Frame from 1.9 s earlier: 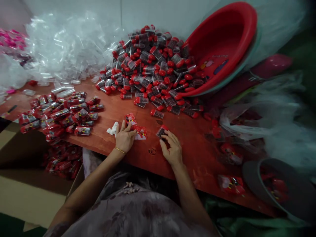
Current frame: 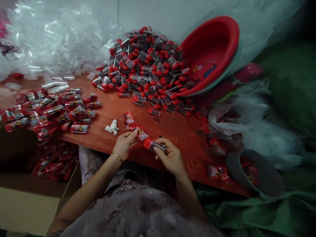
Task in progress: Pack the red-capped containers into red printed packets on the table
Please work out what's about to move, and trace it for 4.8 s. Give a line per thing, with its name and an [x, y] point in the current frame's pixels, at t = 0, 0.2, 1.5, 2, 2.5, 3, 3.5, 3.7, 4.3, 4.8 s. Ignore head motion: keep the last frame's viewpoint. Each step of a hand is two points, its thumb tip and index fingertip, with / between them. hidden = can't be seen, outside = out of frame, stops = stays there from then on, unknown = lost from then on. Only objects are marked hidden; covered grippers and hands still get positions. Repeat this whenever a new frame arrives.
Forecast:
red-capped clear container: [154, 145] [152, 143] [138, 136] [105, 121] hidden hidden hidden hidden hidden hidden
red printed packet: [141, 134] [141, 134] [133, 132] [102, 121] hidden hidden hidden hidden hidden hidden
red-capped clear container: [154, 113] [154, 113] [154, 113] [154, 113] [161, 130] [163, 132] [168, 133] [168, 133] [165, 131] [155, 148]
red printed packet: hidden hidden hidden hidden hidden [134, 126] [135, 127] [137, 130] [140, 132] [141, 134]
left hand: [139, 130]/[138, 133] [139, 131]/[138, 134] [139, 132]/[139, 136] [108, 120]/[113, 124] [116, 128]/[114, 125] [135, 129]/[136, 128] unknown
right hand: [155, 148]/[155, 145] [152, 145]/[152, 144] [141, 141]/[141, 141] [135, 121]/[138, 119] [158, 133]/[160, 125] [160, 135]/[163, 128] [141, 130]/[137, 131] [142, 132]/[140, 135] [160, 135]/[160, 128] [161, 148]/[155, 146]

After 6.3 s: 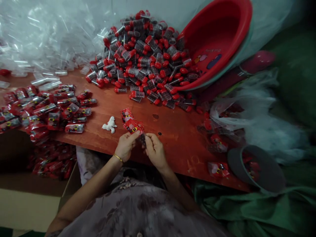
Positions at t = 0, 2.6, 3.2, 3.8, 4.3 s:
red printed packet: hidden hidden hidden [131, 121] [139, 124]
left hand: [141, 131]/[139, 136] [85, 135]/[87, 134] [112, 124]/[111, 120] [132, 126]/[133, 123] [138, 127]/[137, 120]
right hand: [146, 137]/[143, 138] [211, 124]/[209, 125] [165, 132]/[163, 131] [155, 134]/[153, 134] [141, 126]/[137, 129]

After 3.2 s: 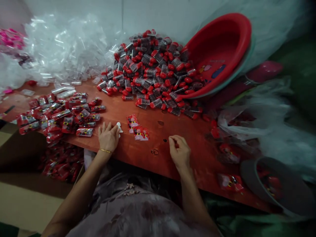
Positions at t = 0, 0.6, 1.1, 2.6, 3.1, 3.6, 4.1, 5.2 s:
red-capped clear container: hidden hidden hidden [161, 145] [155, 148] [147, 141] [144, 140] hidden
red printed packet: hidden [137, 127] [145, 130] [141, 138] [145, 142] [140, 135] [137, 134] hidden
left hand: [119, 129]/[118, 125] [138, 132]/[139, 129] [144, 133]/[143, 126] [139, 133]/[139, 137] [143, 137]/[141, 139] [147, 139]/[145, 140] [145, 137]/[146, 141] [93, 107]/[103, 108]
right hand: [171, 139]/[168, 138] [161, 141]/[159, 140] [147, 132]/[143, 135] [162, 147]/[159, 144] [155, 149]/[153, 149] [149, 145]/[148, 144] [147, 146]/[147, 147] [164, 144]/[167, 138]

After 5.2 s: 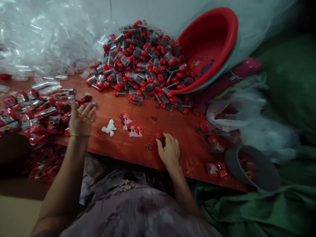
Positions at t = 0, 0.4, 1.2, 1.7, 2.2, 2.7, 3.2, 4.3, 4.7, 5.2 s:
red-capped clear container: [161, 139] [158, 141] [162, 142] [161, 142] [153, 147] [154, 145] [153, 145] [152, 141] [150, 138] [141, 135]
red printed packet: hidden [132, 127] [138, 130] [137, 131] [141, 135] [139, 135] [143, 135] [141, 132] [139, 131] [132, 127]
left hand: [81, 103]/[93, 105] [135, 131]/[135, 128] [142, 134]/[141, 134] [138, 129]/[135, 132] [142, 132]/[140, 134] [140, 130]/[138, 134] [143, 133]/[141, 137] [147, 136]/[143, 133] [146, 134]/[144, 133] [141, 128]/[142, 131]
right hand: [157, 139]/[161, 133] [156, 142]/[158, 134] [142, 132]/[140, 139] [159, 146]/[162, 137] [159, 149]/[153, 147] [159, 151]/[155, 142] [159, 152]/[153, 147] [156, 148]/[153, 139] [151, 145]/[152, 135] [144, 143]/[145, 134]

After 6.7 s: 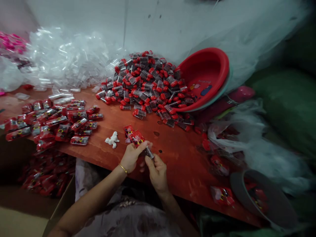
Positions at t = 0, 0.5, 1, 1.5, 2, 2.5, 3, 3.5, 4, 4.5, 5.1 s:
red-capped clear container: [146, 149] [146, 147] [95, 129] hidden hidden hidden hidden hidden hidden hidden hidden
red printed packet: [139, 140] [141, 142] [92, 128] hidden hidden hidden hidden hidden hidden hidden hidden
red-capped clear container: hidden hidden hidden hidden hidden hidden [153, 134] [155, 134] hidden hidden [147, 131]
left hand: [149, 143]/[152, 148] [149, 147]/[154, 149] [96, 129]/[104, 128] [113, 142]/[113, 133] [117, 144]/[119, 137] [116, 143]/[117, 136] [136, 143]/[137, 140] [135, 142]/[136, 141] [133, 146]/[134, 140] [132, 152]/[133, 147] [131, 156]/[132, 150]
right hand: [146, 156]/[144, 160] [145, 155]/[145, 160] [132, 129]/[133, 127] [102, 102]/[103, 97] [128, 115]/[126, 111] [147, 131]/[145, 124] [150, 145]/[150, 139] [152, 146]/[151, 141] [146, 130]/[148, 128] [147, 130]/[145, 131] [144, 131]/[143, 132]

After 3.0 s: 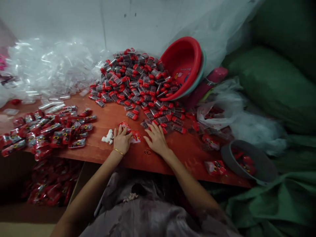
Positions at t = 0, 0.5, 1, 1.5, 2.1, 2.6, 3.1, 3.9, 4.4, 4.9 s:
left hand: [132, 137]/[133, 135] [131, 136]/[132, 136] [130, 140]/[130, 135] [130, 146]/[130, 141] [129, 149]/[129, 144] [129, 149]/[129, 144] [130, 148]/[130, 145] [130, 149]/[130, 144] [131, 151]/[130, 145] [132, 153]/[133, 146]
right hand: [145, 136]/[144, 131] [147, 136]/[146, 132] [140, 124]/[142, 122] [141, 124]/[139, 125] [138, 125]/[137, 126] [151, 124]/[149, 124] [142, 127]/[140, 126] [170, 140]/[170, 140] [178, 143]/[179, 144] [180, 142]/[182, 144]

